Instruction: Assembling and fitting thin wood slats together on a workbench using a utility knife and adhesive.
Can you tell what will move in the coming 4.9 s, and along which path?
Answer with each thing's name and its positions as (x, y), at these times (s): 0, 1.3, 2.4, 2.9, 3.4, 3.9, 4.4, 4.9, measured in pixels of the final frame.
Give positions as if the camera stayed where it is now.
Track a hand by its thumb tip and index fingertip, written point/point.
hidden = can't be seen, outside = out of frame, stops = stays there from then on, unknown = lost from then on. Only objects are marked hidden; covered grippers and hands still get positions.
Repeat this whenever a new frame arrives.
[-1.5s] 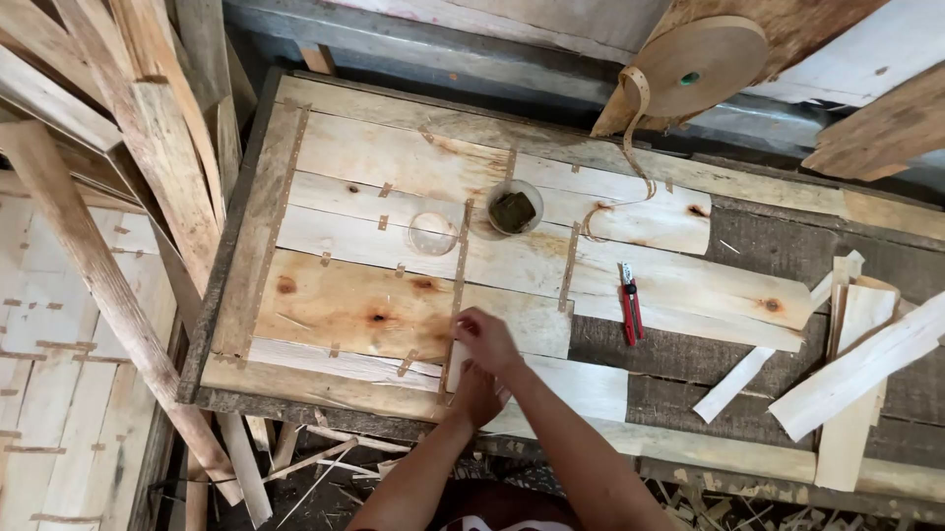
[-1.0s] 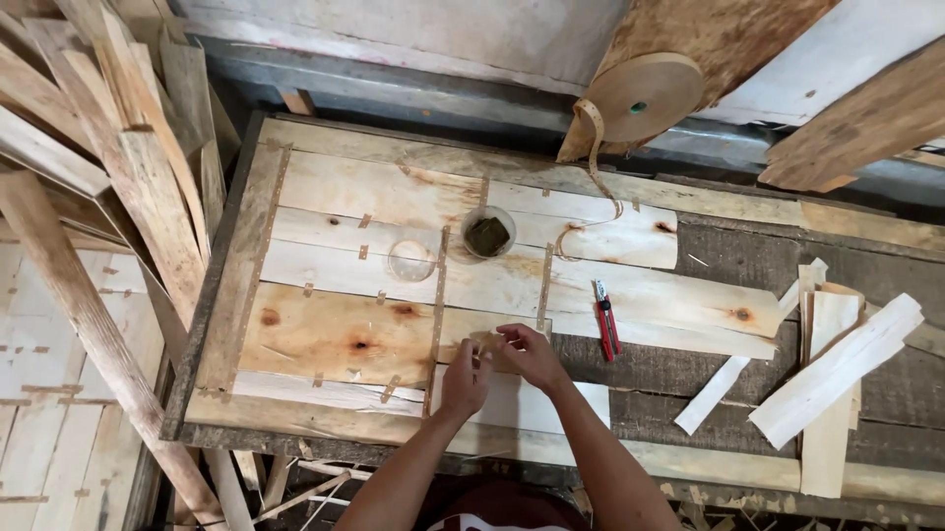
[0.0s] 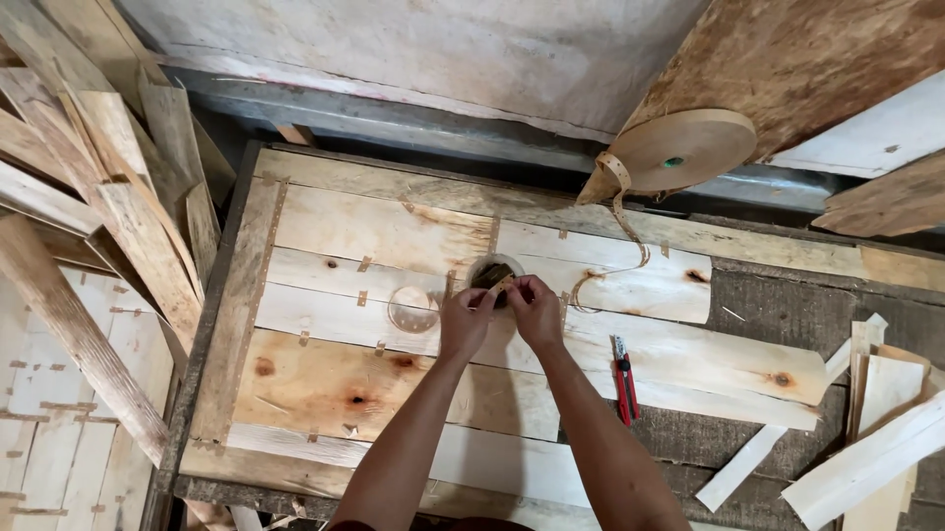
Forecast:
short strip of brown paper tape: (499, 286) (484, 293) (504, 428) (501, 451) stops
left hand: (494, 292)/(492, 296) (469, 305)/(466, 287) (501, 450)/(500, 450) (501, 466)/(496, 472) (498, 462)/(497, 470) stops
right hand: (508, 285)/(511, 286) (496, 269)/(515, 270) (521, 421)/(526, 416) (509, 435)/(515, 427) (506, 430)/(513, 425) stops

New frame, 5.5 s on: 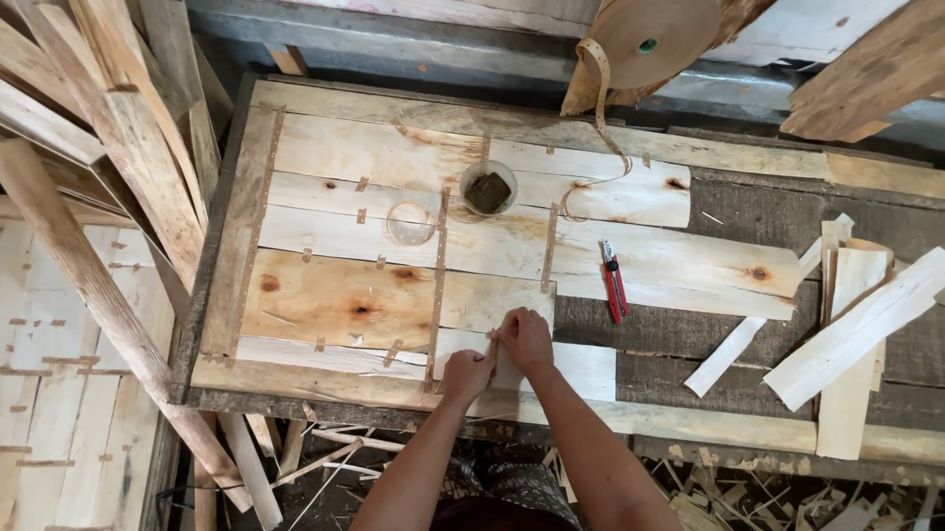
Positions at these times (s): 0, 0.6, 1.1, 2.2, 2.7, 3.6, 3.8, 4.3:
short strip of brown paper tape: (492, 347) (491, 349) (488, 342) (485, 341) (483, 343) (477, 342) (473, 337) (486, 323)
left hand: (494, 358)/(491, 372) (495, 353)/(486, 360) (497, 359)/(491, 362) (478, 363)/(473, 360) (476, 361)/(471, 342) (475, 350)/(468, 334) (471, 343)/(470, 341) (483, 330)/(480, 327)
right hand: (492, 336)/(512, 323) (488, 337)/(508, 315) (491, 317)/(495, 326) (493, 330)/(506, 321) (491, 315)/(501, 319) (495, 338)/(507, 320) (493, 340)/(504, 328) (492, 332)/(493, 327)

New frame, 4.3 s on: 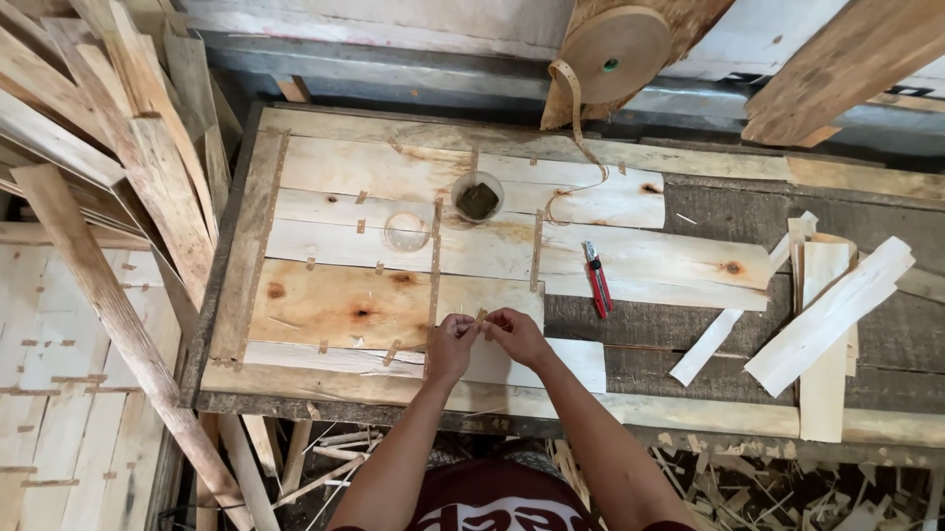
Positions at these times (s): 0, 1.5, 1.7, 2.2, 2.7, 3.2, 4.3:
short strip of brown paper tape: (480, 319) (479, 203) (477, 203) (476, 203) (477, 203) (470, 206) (476, 344)
left hand: (477, 325)/(474, 323) (461, 200)/(460, 197) (465, 202)/(462, 195) (462, 204)/(460, 194) (466, 198)/(462, 197) (457, 213)/(455, 203) (475, 348)/(472, 349)
right hand: (486, 326)/(486, 323) (476, 205)/(491, 196) (475, 205)/(491, 197) (473, 209)/(490, 199) (478, 203)/(492, 201) (484, 197)/(491, 204) (517, 341)/(515, 341)

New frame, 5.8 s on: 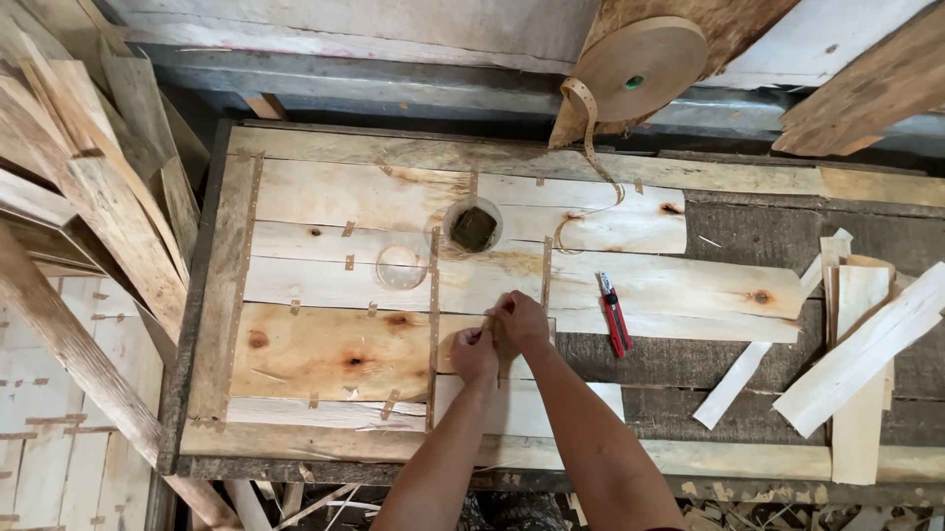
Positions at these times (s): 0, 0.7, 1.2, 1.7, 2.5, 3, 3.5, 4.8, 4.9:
short strip of brown paper tape: (489, 323) (486, 323) (488, 320) (487, 322) (476, 346) (465, 348) (476, 343) (480, 233) (478, 230)
left hand: (488, 328)/(482, 332) (486, 330)/(481, 331) (489, 328)/(482, 329) (496, 325)/(488, 328) (489, 344)/(483, 343) (477, 342)/(468, 340) (478, 356)/(468, 344) (458, 265)/(457, 240) (466, 259)/(464, 232)
right hand: (495, 310)/(507, 307) (488, 311)/(502, 308) (488, 317)/(506, 304) (488, 318)/(502, 306) (484, 318)/(501, 303) (492, 305)/(498, 307) (486, 345)/(487, 345) (488, 233)/(490, 230) (485, 230)/(486, 231)

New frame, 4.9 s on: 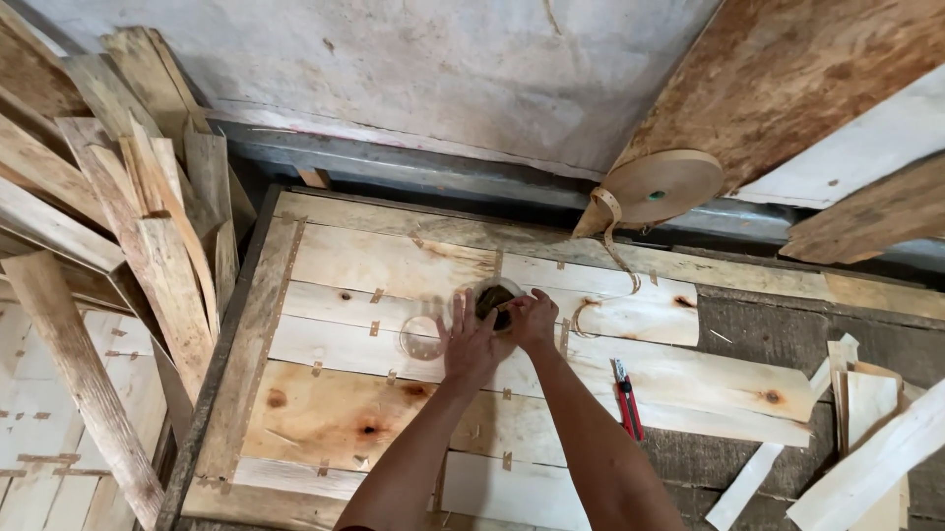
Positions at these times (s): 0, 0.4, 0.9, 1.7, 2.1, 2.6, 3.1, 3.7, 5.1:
short strip of brown paper tape: (503, 305) (501, 305) (516, 296) (602, 429) (616, 452) (595, 474) (650, 468) (662, 471) (528, 518)
left hand: (494, 337)/(493, 309) (505, 324)/(500, 302) (495, 332)/(493, 306) (507, 468)/(505, 449) (523, 522)/(523, 487) (519, 526)/(523, 489) (518, 520)/(523, 483) (517, 517)/(521, 480) (513, 513)/(521, 479)
right hand: (511, 306)/(511, 306) (507, 304)/(510, 302) (526, 296)/(525, 292) (593, 439)/(603, 421) (600, 486)/(620, 453) (560, 527)/(600, 478) (601, 500)/(653, 475) (617, 495)/(665, 472) (533, 520)/(537, 514)

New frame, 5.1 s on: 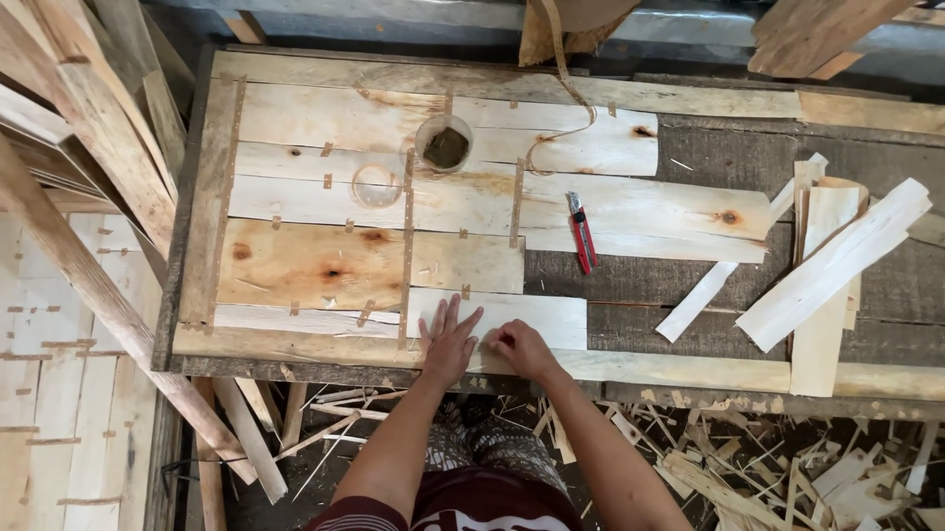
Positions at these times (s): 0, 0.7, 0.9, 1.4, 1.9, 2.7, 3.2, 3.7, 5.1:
left hand: (475, 339)/(482, 310) (471, 342)/(478, 313) (470, 344)/(479, 313) (471, 343)/(479, 313) (473, 344)/(481, 314) (471, 343)/(480, 311) (471, 345)/(478, 311) (480, 331)/(463, 291) (475, 341)/(465, 295)

